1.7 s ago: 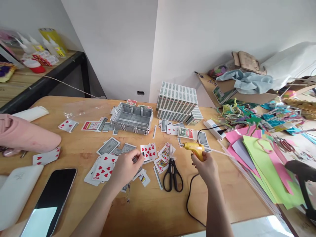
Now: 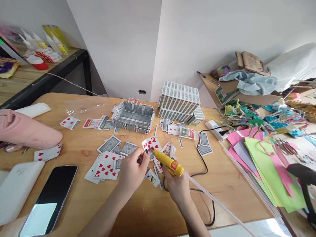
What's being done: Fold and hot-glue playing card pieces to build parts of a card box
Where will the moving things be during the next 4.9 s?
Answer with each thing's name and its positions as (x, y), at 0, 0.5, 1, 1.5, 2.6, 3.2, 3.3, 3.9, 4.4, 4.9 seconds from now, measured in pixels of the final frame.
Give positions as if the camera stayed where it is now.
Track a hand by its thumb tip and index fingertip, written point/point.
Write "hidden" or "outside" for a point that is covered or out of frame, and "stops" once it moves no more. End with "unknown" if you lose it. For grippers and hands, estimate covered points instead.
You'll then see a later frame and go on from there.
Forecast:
yellow hot glue gun: (170, 164) (169, 163) (169, 163) (185, 156) (183, 147) stops
folded playing card piece: (151, 145) (151, 144) (150, 143) (145, 142) (155, 154) (151, 154) (150, 154) (148, 159) stops
left hand: (146, 155)/(142, 163) (145, 154)/(143, 163) (144, 154)/(141, 163) (140, 151)/(137, 161) (146, 155)/(143, 163) (130, 143)/(135, 144) stops

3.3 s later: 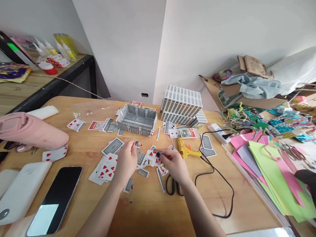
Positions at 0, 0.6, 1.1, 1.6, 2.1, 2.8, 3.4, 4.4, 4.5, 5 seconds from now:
folded playing card piece: (154, 157) (151, 161) (150, 162) (150, 163) (153, 164) (154, 174) (153, 176) (153, 168) (154, 166) (152, 164)
left hand: (135, 145)/(139, 145) (135, 145)/(139, 145) (135, 145)/(139, 145) (135, 144)/(139, 145) (136, 146)/(140, 145) (142, 150)/(147, 149) (142, 151)/(147, 150) (139, 150)/(143, 150) (143, 154)/(145, 154) (147, 160)/(147, 163)
right hand: (161, 155)/(154, 152) (160, 159)/(154, 154) (159, 161)/(153, 155) (160, 163)/(153, 156) (162, 170)/(152, 163) (152, 166)/(151, 166) (151, 169)/(151, 169) (156, 164)/(154, 165) (157, 162)/(154, 163) (160, 162)/(156, 165)

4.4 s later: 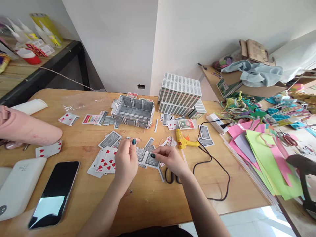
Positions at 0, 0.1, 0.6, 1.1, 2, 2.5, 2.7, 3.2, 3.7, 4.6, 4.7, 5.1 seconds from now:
folded playing card piece: (152, 160) (153, 158) (150, 156) (150, 157) (153, 159) (154, 167) (152, 170) (115, 157) (114, 161) (146, 154) (146, 155) (154, 146)
strip of joined playing cards: (141, 155) (141, 155) (141, 155) (141, 155) (141, 155) (141, 155) (141, 155) (136, 156) (144, 149) (152, 157) (152, 157) (152, 160)
left hand: (136, 143)/(140, 142) (141, 146)/(142, 146) (145, 153)/(145, 155) (143, 154)/(145, 156) (146, 155)/(147, 157) (150, 164)/(154, 165) (148, 165)/(149, 170) (110, 156)/(110, 156) (112, 159)/(109, 157) (144, 156)/(143, 153) (146, 156)/(146, 153) (146, 159)/(150, 152)
right hand: (154, 155)/(152, 156) (155, 154)/(153, 154) (158, 153)/(154, 157) (159, 154)/(154, 156) (161, 152)/(160, 152) (160, 160)/(161, 163) (159, 161)/(161, 164) (144, 154)/(141, 149) (147, 153)/(147, 155) (153, 156)/(150, 160) (153, 154)/(150, 159) (154, 151)/(152, 155)

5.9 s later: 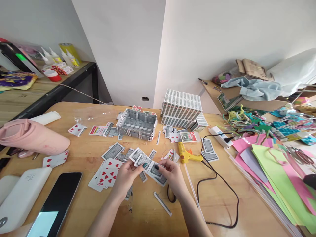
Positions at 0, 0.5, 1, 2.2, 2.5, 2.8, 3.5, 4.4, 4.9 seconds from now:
folded playing card piece: (143, 161) (146, 169) (153, 156) (156, 151) stops
strip of joined playing cards: (153, 170) (149, 189) (154, 173) (152, 176) stops
red hearts playing card: (110, 173) (110, 173) (110, 173) (110, 173) (110, 173) (113, 173) (123, 174) (148, 161) (150, 159)
left hand: (146, 164)/(143, 160) (146, 169)/(138, 180) (136, 160)/(132, 150) (138, 166)/(136, 156) (138, 165)/(135, 155) (130, 165)/(122, 155) (128, 177)/(121, 161) (147, 170)/(146, 148) (148, 163)/(146, 153)
right hand: (156, 166)/(157, 167) (150, 178)/(147, 175) (156, 157)/(155, 152) (147, 180)/(143, 177) (147, 180)/(142, 178) (146, 181)/(142, 180) (147, 178)/(143, 178) (154, 172)/(150, 159) (154, 162)/(153, 163)

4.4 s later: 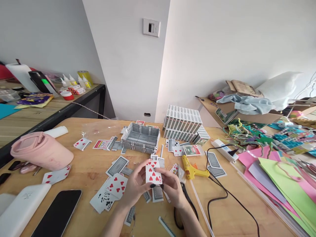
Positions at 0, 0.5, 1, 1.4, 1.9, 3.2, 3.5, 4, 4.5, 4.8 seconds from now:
red hearts playing card: (154, 173) (155, 171) (157, 176) (156, 178) (156, 178) (156, 179) (156, 179) (156, 180) (154, 189) (157, 179)
left hand: (153, 184)/(151, 161) (153, 176)/(150, 166) (153, 175)/(153, 172) (152, 176)/(152, 173) (152, 176)/(152, 174) (152, 176)/(152, 176) (152, 176)/(152, 176) (151, 176)/(152, 176) (152, 182)/(153, 186) (156, 178)/(156, 174)
right hand: (160, 186)/(155, 172) (160, 175)/(158, 177) (161, 175)/(160, 173) (161, 174)/(159, 177) (161, 174)/(160, 178) (160, 175)/(159, 178) (160, 175)/(159, 178) (160, 175)/(158, 179) (157, 183)/(157, 186) (161, 176)/(161, 181)

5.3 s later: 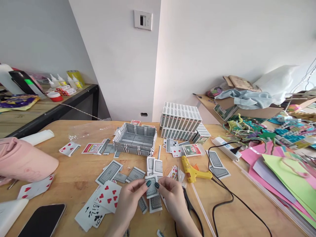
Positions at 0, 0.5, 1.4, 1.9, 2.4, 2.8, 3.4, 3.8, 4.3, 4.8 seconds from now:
red hearts playing card: (152, 186) (151, 187) (151, 189) (152, 187) (152, 188) (150, 189) (147, 194) (147, 193) (153, 183) (154, 185)
left hand: (150, 183)/(152, 182) (149, 184)/(149, 187) (149, 185)/(146, 193) (150, 187)/(154, 182) (150, 188)/(152, 186) (147, 186)/(144, 195) (143, 183)/(142, 193) (143, 182)/(137, 200) (150, 185)/(149, 199) (151, 187)/(150, 195)
right hand: (156, 184)/(158, 190) (157, 186)/(157, 193) (156, 188)/(156, 197) (156, 184)/(151, 186) (157, 185)/(153, 190) (156, 188)/(159, 198) (151, 193)/(154, 204) (151, 192)/(152, 202) (157, 183)/(156, 186) (158, 184)/(157, 190)

